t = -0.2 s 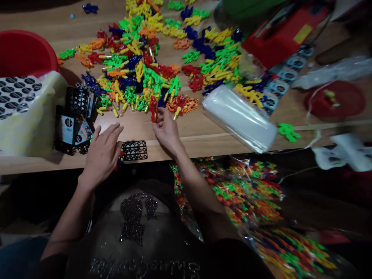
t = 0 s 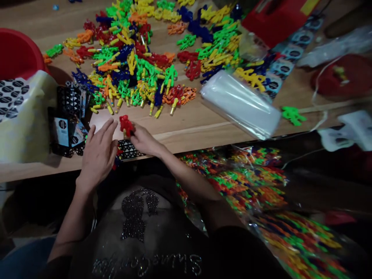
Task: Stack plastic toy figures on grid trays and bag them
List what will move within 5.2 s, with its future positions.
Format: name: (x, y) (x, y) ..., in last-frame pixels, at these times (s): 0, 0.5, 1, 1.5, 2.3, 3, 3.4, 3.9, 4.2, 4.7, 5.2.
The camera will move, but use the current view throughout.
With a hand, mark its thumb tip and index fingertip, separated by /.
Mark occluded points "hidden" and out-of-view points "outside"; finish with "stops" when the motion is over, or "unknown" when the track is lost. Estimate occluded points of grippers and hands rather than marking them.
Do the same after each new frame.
red toy figure: (176, 95) (176, 95) (177, 92) (134, 145) hidden hidden hidden hidden hidden hidden hidden
orange toy figure: hidden hidden hidden (188, 91) (188, 91) (188, 91) (181, 94) (131, 138) (125, 145) hidden hidden
dark blue toy figure: hidden hidden hidden hidden hidden hidden hidden (161, 95) (161, 95) (161, 95) (168, 99)
left hand: (117, 140)/(120, 122) (123, 141)/(126, 126) (118, 139)/(122, 130) (119, 139)/(124, 125) (121, 143)/(123, 132) (120, 144)/(125, 132) (121, 143)/(123, 128) (116, 143)/(125, 125) (121, 143)/(125, 127) (121, 143)/(121, 143) (120, 143)/(125, 135)
right hand: (128, 134)/(121, 131) (117, 143)/(113, 140) (167, 100)/(174, 96) (132, 153)/(128, 141) (150, 118)/(147, 115) (176, 97)/(173, 96) (181, 111)/(184, 103) (128, 145)/(121, 137) (127, 150)/(118, 144) (148, 113)/(146, 112) (173, 102)/(171, 95)

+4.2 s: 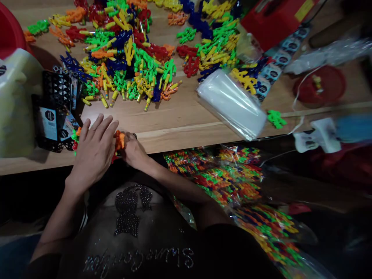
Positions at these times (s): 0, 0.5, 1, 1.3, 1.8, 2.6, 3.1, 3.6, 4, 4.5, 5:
dark blue toy figure: (156, 91) (156, 91) (166, 94) hidden hidden hidden hidden hidden hidden hidden hidden
green toy figure: hidden hidden hidden (154, 82) (123, 123) hidden hidden hidden hidden hidden hidden
yellow toy figure: hidden hidden hidden (147, 97) (147, 97) (147, 97) (131, 136) (123, 145) (116, 153) stops
left hand: (115, 139)/(120, 122) (115, 139)/(115, 139) (114, 139)/(119, 131) (113, 139)/(119, 130) (111, 137)/(116, 119) (114, 136)/(119, 126) (116, 136)/(124, 123) (129, 141)/(127, 125) (117, 141)/(123, 135) (117, 141)/(122, 133) (120, 141)/(123, 130)
right hand: (121, 147)/(112, 140) (143, 108)/(141, 107) (169, 98)/(167, 90) (154, 90)/(157, 83) (118, 134)/(114, 124) (148, 109)/(144, 106) (131, 144)/(123, 135) unknown

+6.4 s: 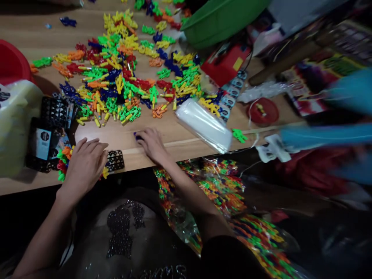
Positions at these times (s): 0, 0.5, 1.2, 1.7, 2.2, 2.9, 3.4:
dark blue toy figure: (138, 136) (167, 122) stops
orange toy figure: (159, 111) (159, 111) (110, 139) (109, 137) hidden hidden hidden
green toy figure: hidden hidden (155, 99) (155, 99) (155, 99) (140, 114) (121, 154)
left hand: (107, 151)/(108, 147) (105, 146)/(109, 138) (105, 145)/(111, 131) (108, 144)/(111, 128) (108, 144)/(111, 138) (103, 139)/(103, 127) (105, 143)/(110, 136)
right hand: (139, 139)/(135, 136) (159, 112)/(154, 110) (109, 149)/(103, 138) (107, 150)/(105, 143) unknown

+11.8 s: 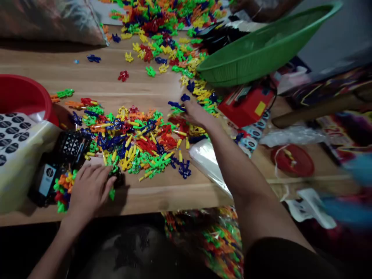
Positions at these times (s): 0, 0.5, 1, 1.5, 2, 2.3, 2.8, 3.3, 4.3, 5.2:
dark blue toy figure: (177, 105) (147, 186) (121, 185) hidden hidden hidden hidden hidden hidden hidden
green toy figure: hidden hidden hidden (160, 180) (150, 184) (133, 191) hidden hidden hidden hidden
left hand: (114, 177)/(112, 168) (115, 199)/(117, 182) (109, 196)/(118, 177) (118, 197)/(121, 181) (116, 202)/(120, 183) (113, 201)/(119, 180) (118, 206)/(122, 187) (115, 201)/(115, 181) (118, 205)/(120, 185) (179, 193)/(193, 187)
right hand: (179, 114)/(179, 106) (161, 190)/(151, 183) (123, 197)/(115, 182) (120, 196)/(112, 190) (152, 192)/(155, 181) (122, 188)/(119, 182) (112, 194)/(105, 187) (147, 181)/(146, 178) (116, 202)/(109, 196) unknown

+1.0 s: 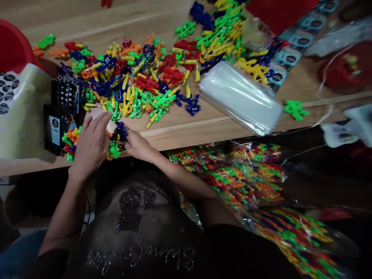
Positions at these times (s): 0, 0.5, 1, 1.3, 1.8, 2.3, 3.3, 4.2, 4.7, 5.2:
green toy figure: hidden (156, 108) (147, 119) (128, 122) hidden hidden hidden hidden hidden hidden
left hand: (106, 131)/(112, 115) (115, 130)/(117, 120) (112, 134)/(116, 121) (110, 134)/(114, 117) (115, 138)/(119, 125) (111, 133)/(111, 119) (115, 137)/(117, 124) (183, 132)/(197, 120) unknown
right hand: (125, 141)/(115, 129) (123, 141)/(114, 136) (154, 133)/(156, 123) (122, 132)/(119, 128) (116, 142)/(108, 137) (148, 124)/(146, 122) (121, 148)/(113, 144) unknown

